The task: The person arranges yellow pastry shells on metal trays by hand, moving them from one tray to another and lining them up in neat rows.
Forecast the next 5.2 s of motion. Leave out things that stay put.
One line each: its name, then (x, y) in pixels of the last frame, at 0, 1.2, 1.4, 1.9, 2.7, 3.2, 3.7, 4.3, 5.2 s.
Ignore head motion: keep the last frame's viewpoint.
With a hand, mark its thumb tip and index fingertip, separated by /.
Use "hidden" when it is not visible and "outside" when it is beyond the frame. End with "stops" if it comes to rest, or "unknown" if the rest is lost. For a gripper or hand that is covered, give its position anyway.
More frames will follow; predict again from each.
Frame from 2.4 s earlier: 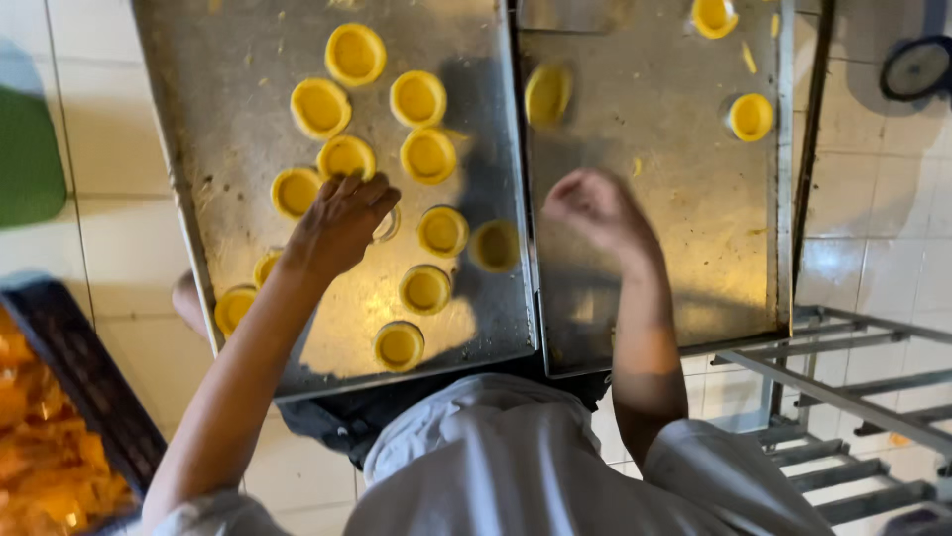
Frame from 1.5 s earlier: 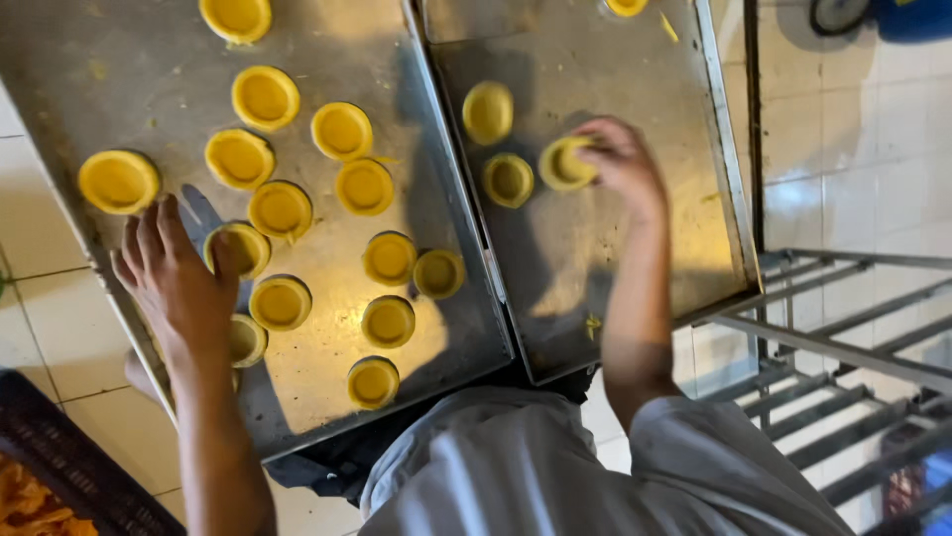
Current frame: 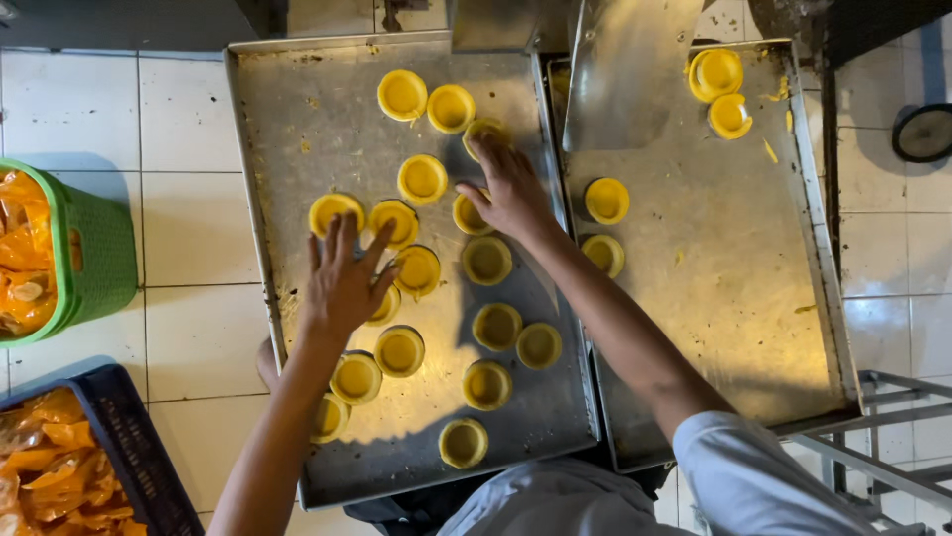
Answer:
yellow pastry shell: (422, 179) (422, 179) (422, 179) (417, 177) (352, 250) (331, 224) (313, 200) (277, 141) (270, 75)
yellow pastry shell: (393, 225) (349, 81) (375, 70) stops
yellow pastry shell: (336, 217) (299, 94) (324, 69) stops
yellow pastry shell: (402, 95) (412, 71) (422, 60) stops
yellow pastry shell: (451, 109) (468, 59) stops
yellow pastry shell: (485, 141) (515, 60) stops
yellow pastry shell: hidden hidden hidden hidden hidden (382, 172) (368, 164) (329, 131) (333, 141)
yellow pastry shell: hidden hidden hidden hidden (614, 265) (606, 273) (464, 144) stops
yellow pastry shell: hidden hidden hidden hidden hidden hidden hidden (652, 279) (522, 195)
yellow pastry shell: hidden (599, 216) (599, 216) (601, 245) (501, 331) (501, 304) stops
left hand: (400, 268)/(391, 221) (372, 119)/(341, 84) (400, 103)/(373, 66) (454, 233)/(443, 186) (493, 334)/(490, 317) (378, 202)/(331, 179) (389, 204)/(342, 168) (340, 160)/(322, 135) (390, 171)/(374, 122)
right hand: (455, 187)/(467, 138) (389, 121)/(400, 79) (402, 101)/(416, 58) (591, 254)/(612, 226) (526, 333)/(523, 300) (600, 267)/(619, 253) (553, 139)/(564, 132) (649, 265)/(660, 249) (611, 237)/(638, 218)

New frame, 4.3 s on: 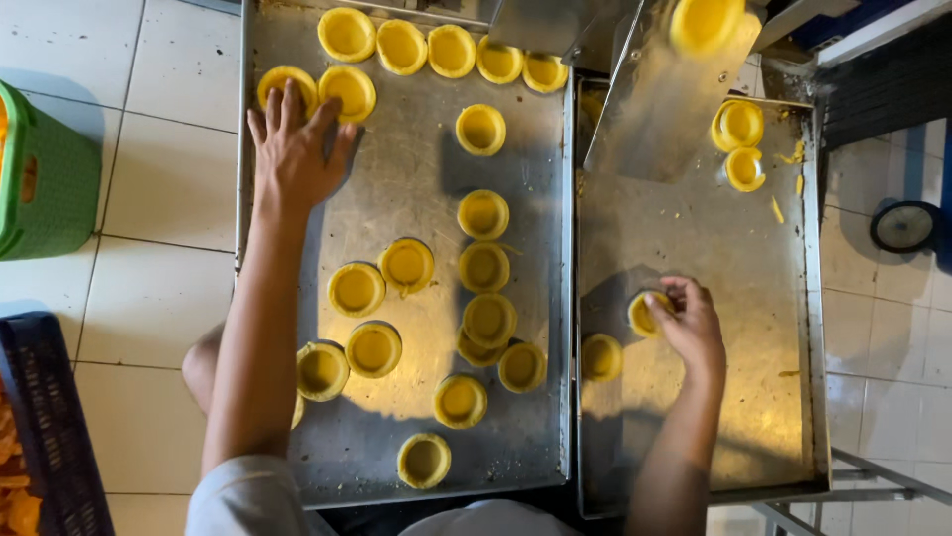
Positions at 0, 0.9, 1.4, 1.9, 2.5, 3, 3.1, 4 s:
yellow pastry shell: (286, 92) (292, 19) stops
yellow pastry shell: (482, 214) (482, 214) (482, 214) (386, 197) (336, 165) (341, 168) stops
yellow pastry shell: (345, 94) (347, 106) (390, 189) (323, 197) (284, 193) (288, 193) (292, 196) (288, 182)
yellow pastry shell: (480, 130) (480, 130) (480, 130) (480, 130) (504, 101) stops
yellow pastry shell: (650, 314) (537, 202) (537, 202) (543, 204) (548, 110) stops
yellow pastry shell: hidden (604, 306) (607, 280) (430, 149) (429, 135) (431, 130) (431, 130) (419, 121)
yellow pastry shell: hidden hidden hidden hidden hidden (604, 258) (604, 270) (490, 146)
left hand: (351, 127)/(337, 97) (401, 152)/(395, 95) (464, 233)/(447, 184) (407, 238)/(390, 198) (469, 180)/(434, 136) (368, 197)/(333, 158) (378, 203)/(342, 162) (382, 198)/(326, 165)
right hand: (649, 299)/(661, 285) (618, 263)/(648, 249) (613, 284)/(635, 261) (478, 238)/(520, 196) (488, 132)/(512, 95) (611, 260)/(636, 249) (596, 288)/(628, 269) (401, 138)/(448, 112)

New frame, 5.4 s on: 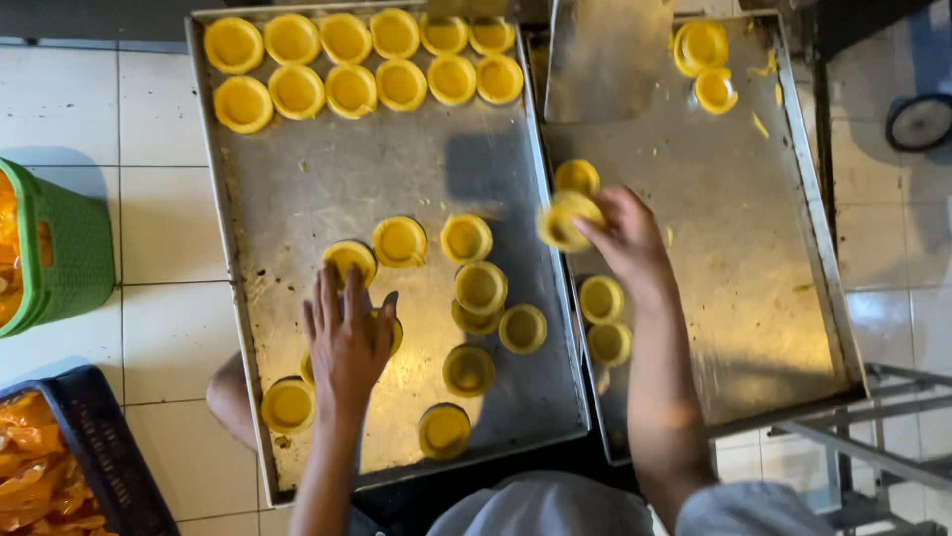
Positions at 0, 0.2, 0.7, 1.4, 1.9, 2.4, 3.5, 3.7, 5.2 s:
yellow pastry shell: (399, 241) (399, 241) (402, 254) (347, 229) (412, 135) stops
yellow pastry shell: (348, 265) (340, 281) (342, 242) (297, 256) (359, 140) stops
yellow pastry shell: (570, 222) (437, 173) (437, 173) (448, 136) (455, 124) stops
yellow pastry shell: (577, 180) (568, 171) (482, 182) (497, 132) (502, 122) stops
yellow pastry shell: (466, 238) (466, 238) (466, 238) (466, 238) (466, 238) (315, 296) (352, 224) (353, 226) (243, 171)
yellow pastry shell: hidden hidden hidden hidden hidden (379, 326) (416, 256) (413, 252) (300, 157)
yellow pastry shell: hidden hidden hidden hidden (596, 249) (559, 211) hidden hidden hidden
yellow pastry shell: hidden hidden hidden hidden hidden hidden (565, 240) (509, 196) (443, 220)
yellow pastry shell: hidden hidden hidden hidden hidden hidden hidden (586, 229) (480, 204)
left hand: (393, 307)/(357, 266) (400, 321)/(352, 290) (408, 282)/(383, 240) (386, 262)/(331, 230) (444, 169)/(404, 127) (394, 324)/(347, 292) (417, 277)/(377, 240) (406, 350)/(358, 314) (329, 194)/(291, 154)
right hand: (560, 220)/(585, 194) (575, 190)/(609, 165) (497, 193)/(515, 157) (436, 178)/(460, 139) (594, 264)/(620, 241) (568, 210)/(585, 201) (600, 236)/(607, 203) (597, 226)/(622, 196) (443, 270)/(450, 224)

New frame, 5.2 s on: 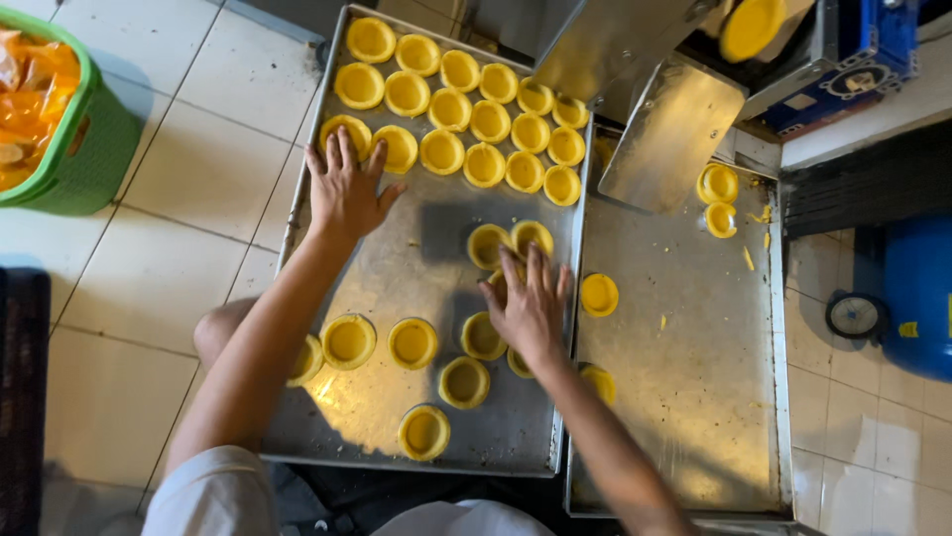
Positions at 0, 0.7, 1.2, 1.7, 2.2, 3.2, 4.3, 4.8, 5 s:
yellow pastry shell: (522, 359) (522, 359) (522, 359) (522, 359) (522, 359) (538, 324) (554, 264) stops
yellow pastry shell: (424, 432) (424, 432) (424, 432) (424, 432) (424, 432) (424, 432) (424, 432) (396, 386) (381, 335)
yellow pastry shell: (348, 341) (348, 341) (352, 340) (318, 302) (343, 174) stops
yellow pastry shell: (302, 359) (302, 359) (302, 359) (302, 359) (302, 359) (302, 359) (302, 359) (302, 359) (300, 336)
yellow pastry shell: (414, 344) (414, 339) (413, 345) (373, 310) (393, 187) stops
yellow pastry shell: (489, 246) (520, 213) stops
yellow pastry shell: (531, 241) (558, 224) stops
yellow pastry shell: hidden (601, 258) (440, 252) (384, 243) (437, 200) stops
yellow pastry shell: hidden (518, 291) (513, 296) (429, 226) (483, 209) stops
yellow pastry shell: hidden hidden hidden hidden hidden (353, 283) (424, 243) stops
yellow pastry shell: hidden hidden hidden hidden hidden (418, 278) (470, 251) stops
yellow pastry shell: hidden hidden hidden hidden hidden hidden (617, 333) (435, 326) (435, 326)
left hand: (403, 188)/(386, 144) (425, 388)/(417, 342) (403, 395)/(384, 340) (386, 353)/(361, 304) (409, 229)/(386, 175) (421, 331)/(400, 277) (495, 358)/(489, 304) (430, 434)/(409, 383) (359, 359)/(328, 315)
right hand: (481, 285)/(501, 249) (600, 262)/(621, 257) (491, 338)/(501, 298) (369, 285)/(381, 247) (492, 223)/(514, 201) (481, 348)/(522, 309) (627, 331)/(640, 329) (618, 279)/(636, 275) (617, 285)/(638, 283)

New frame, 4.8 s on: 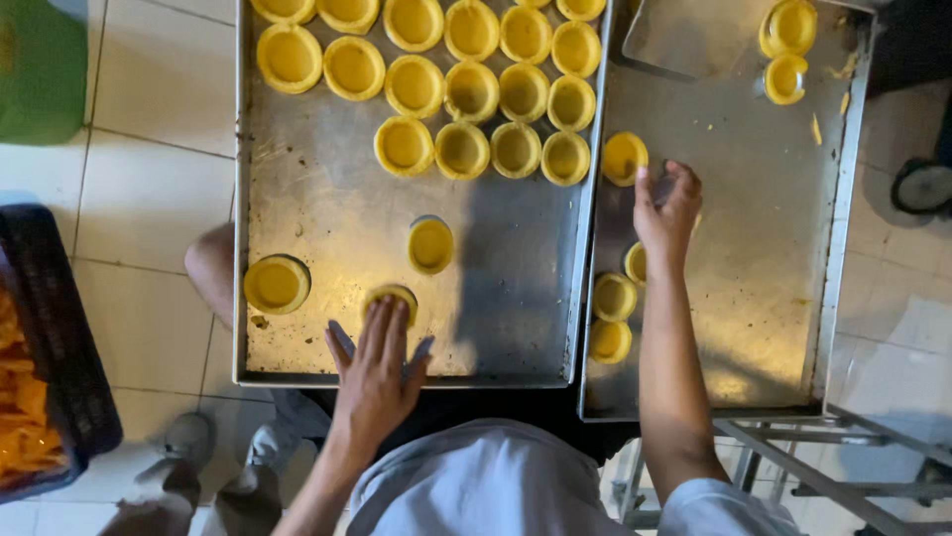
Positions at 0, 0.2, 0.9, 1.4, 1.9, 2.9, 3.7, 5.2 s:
yellow pastry shell: (388, 308) (360, 257) (344, 144) (348, 124) stops
yellow pastry shell: (277, 284) (277, 260) (278, 146) (283, 109) stops
yellow pastry shell: (430, 244) (430, 244) (430, 244) (489, 297) (566, 216) stops
yellow pastry shell: (625, 158) (641, 166) (422, 353) (429, 347) (514, 220) (510, 201) stops
yellow pastry shell: hidden hidden hidden hidden hidden (491, 300) (385, 296) (284, 322)
yellow pastry shell: hidden hidden hidden hidden hidden hidden (435, 307) (344, 288)
yellow pastry shell: hidden hidden hidden hidden hidden (630, 180) (632, 175) (399, 304)
yellow pastry shell: hidden (643, 263) (643, 263) (643, 263) (643, 263) (643, 263) (643, 263) (424, 251)
left hand: (429, 355)/(402, 305) (339, 285)/(294, 239) (377, 196)/(343, 142) (360, 171)/(323, 117) (379, 277)/(358, 226) (495, 355)/(495, 302) (461, 357)/(449, 303) (397, 333)/(336, 298)
right hand: (646, 170)/(669, 163) (645, 178)/(670, 174) (399, 338)/(390, 283) (461, 374)/(473, 309) (504, 262)/(531, 213) (680, 233)/(709, 226) (638, 171)/(662, 166) (400, 341)/(385, 290)

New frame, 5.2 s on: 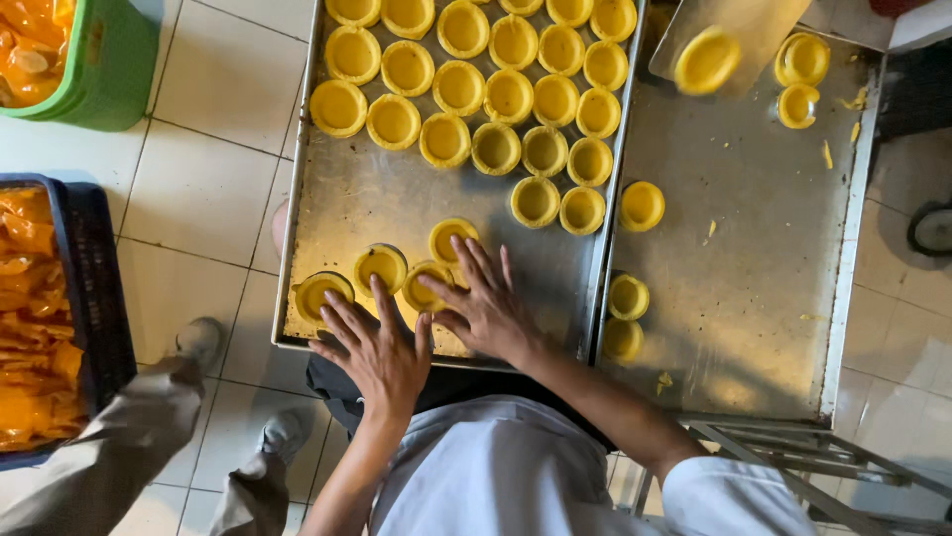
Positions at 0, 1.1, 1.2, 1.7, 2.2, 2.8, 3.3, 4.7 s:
yellow pastry shell: (323, 298) (341, 163) stops
yellow pastry shell: (379, 270) (397, 175) stops
yellow pastry shell: (428, 287) (448, 191) stops
yellow pastry shell: (454, 241) (497, 198) stops
yellow pastry shell: hidden (626, 238) (542, 266) (408, 269) (410, 262) (360, 274) (426, 288) (439, 238)
yellow pastry shell: hidden hidden (652, 237) (532, 295) (465, 287) (414, 267) (475, 284) (489, 240)
yellow pastry shell: (628, 296) (628, 296) (628, 296) (633, 306) (557, 273) (555, 244) (573, 270) (580, 250)
yellow pastry shell: (620, 339) (620, 339) (620, 339) (620, 339) (634, 337) (515, 336) (532, 288) (535, 252)
left hand: (425, 314)/(372, 277) (495, 319)/(502, 274) (497, 333)/(505, 288) (467, 327)/(448, 265) (457, 329)/(452, 278) (436, 327)/(417, 277) (498, 351)/(478, 293) (518, 378)/(524, 339)
right hand: (427, 321)/(417, 272) (640, 237)/(659, 205) (650, 231)/(686, 218) (629, 310)/(645, 290) (641, 338)/(649, 330) (528, 304)/(545, 252) (520, 329)/(540, 277) (749, 15)/(750, 24)

